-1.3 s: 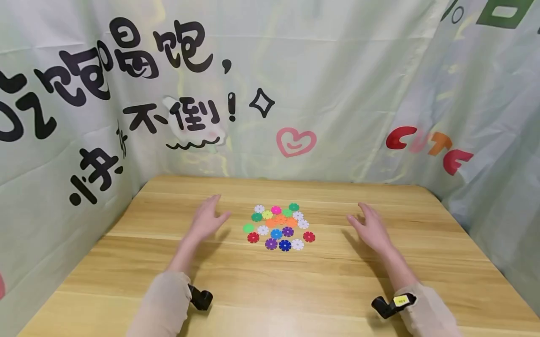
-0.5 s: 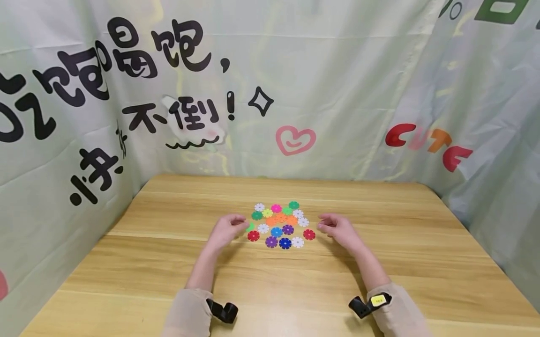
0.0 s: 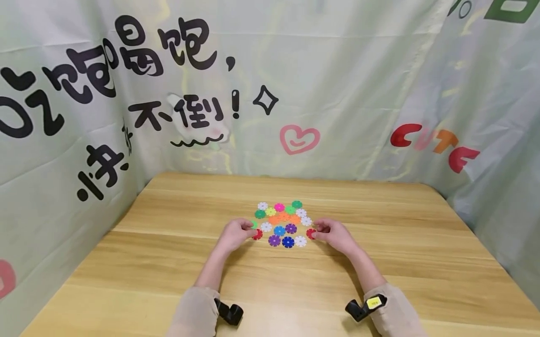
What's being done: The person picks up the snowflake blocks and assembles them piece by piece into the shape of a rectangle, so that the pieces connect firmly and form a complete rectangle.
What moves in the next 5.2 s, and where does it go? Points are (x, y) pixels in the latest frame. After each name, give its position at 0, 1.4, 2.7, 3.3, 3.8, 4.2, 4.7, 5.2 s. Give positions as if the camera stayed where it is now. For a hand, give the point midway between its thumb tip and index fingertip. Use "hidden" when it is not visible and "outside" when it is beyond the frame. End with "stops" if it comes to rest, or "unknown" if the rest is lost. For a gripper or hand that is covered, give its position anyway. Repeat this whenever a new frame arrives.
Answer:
red snowflake block: (257, 234) (258, 238) (263, 225) (277, 221) (280, 223) stops
red snowflake block: (311, 234) (314, 237) (306, 227) (299, 219) (294, 222) (292, 223) stops
left hand: (259, 232) (262, 240) (269, 223) (283, 219) (285, 222) stops
right hand: (317, 231) (318, 239) (310, 228) (304, 218) (299, 222) (297, 224) (295, 224) (296, 229)

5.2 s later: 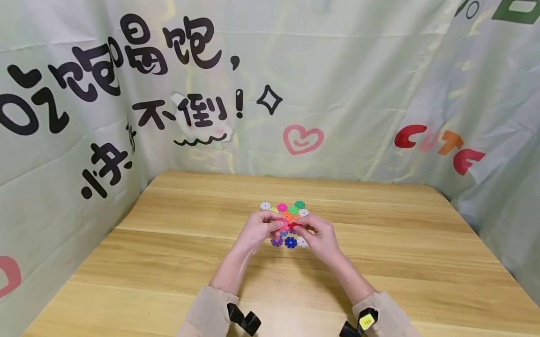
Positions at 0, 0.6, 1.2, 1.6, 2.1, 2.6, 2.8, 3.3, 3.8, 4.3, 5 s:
red snowflake block: (283, 225) (284, 225) (282, 223) (280, 224) (277, 224) (268, 219) (265, 218) (266, 219) stops
red snowflake block: (292, 225) (292, 225) (291, 224) (289, 225) (288, 224) (280, 219) (277, 218) (278, 220) (278, 219) (279, 219) (282, 222)
white snowflake block: (302, 242) (302, 242) (302, 242) (302, 242) (302, 242) (302, 242) (302, 242) (302, 242) (304, 242) (305, 239) (303, 225)
right hand: (299, 229) (298, 229) (302, 225) (300, 225) (299, 226) (310, 222) (314, 223) (308, 238) (307, 244) (307, 239) (307, 224)

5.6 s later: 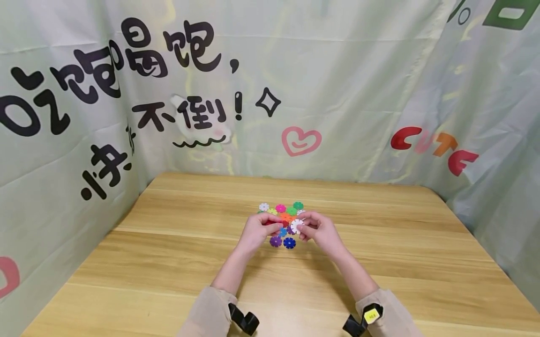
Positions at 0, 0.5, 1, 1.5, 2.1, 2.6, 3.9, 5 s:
white snowflake block: (297, 227) (295, 228) (296, 228) (295, 229) (291, 230) (290, 230) (286, 226) (287, 228)
right hand: (301, 225) (300, 226) (300, 227) (300, 227) (296, 229) (296, 229) (321, 216) (313, 224)

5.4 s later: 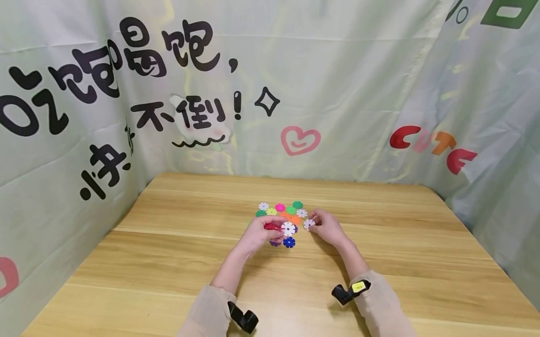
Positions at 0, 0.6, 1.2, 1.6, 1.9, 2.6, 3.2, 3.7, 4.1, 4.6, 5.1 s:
white snowflake block: (309, 225) (310, 221) (303, 219) (300, 221) (298, 223) stops
right hand: (314, 224) (314, 222) (307, 219) (303, 221) (301, 222) stops

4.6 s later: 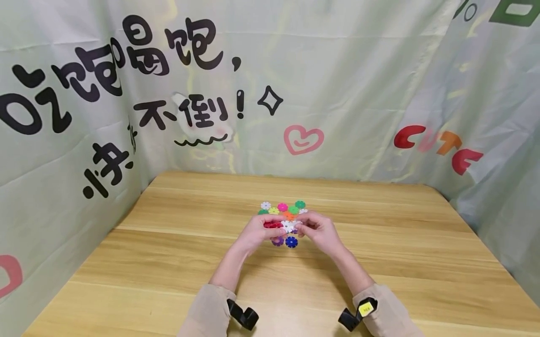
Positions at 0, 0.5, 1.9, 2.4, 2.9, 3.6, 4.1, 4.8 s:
purple snowflake block: (295, 231) (295, 231) (295, 231) (295, 231) (295, 231) (296, 229) (299, 230) (304, 224)
right hand: (299, 225) (300, 223) (303, 222) (309, 218) (301, 227) (298, 232) (302, 231) (310, 224)

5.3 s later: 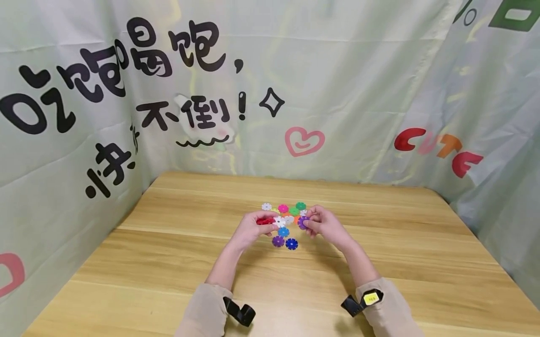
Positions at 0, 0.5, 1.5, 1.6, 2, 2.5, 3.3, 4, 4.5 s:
red snowflake block: (261, 222) (261, 222) (261, 225) (262, 223) (261, 224) (262, 224) (258, 222) (246, 217) (245, 217)
red snowflake block: (269, 221) (270, 222) (270, 224) (270, 223) (269, 223) (270, 223) (268, 221) (254, 216) (254, 216)
white snowflake block: (279, 222) (280, 222) (280, 224) (280, 223) (279, 224) (280, 225) (277, 221) (264, 215) (263, 214)
white snowflake block: (289, 220) (290, 220) (290, 223) (289, 222) (289, 223) (289, 223) (286, 219) (272, 212) (271, 211)
purple snowflake block: (304, 222) (302, 220) (299, 223) (298, 222) (298, 222) (299, 223) (294, 218) (280, 210) (280, 210)
left hand: (283, 222) (283, 223) (283, 224) (283, 224) (282, 224) (283, 224) (280, 221) (267, 215) (266, 215)
right hand: (310, 222) (306, 218) (302, 221) (302, 221) (302, 222) (302, 221) (309, 217) (297, 242) (296, 246)

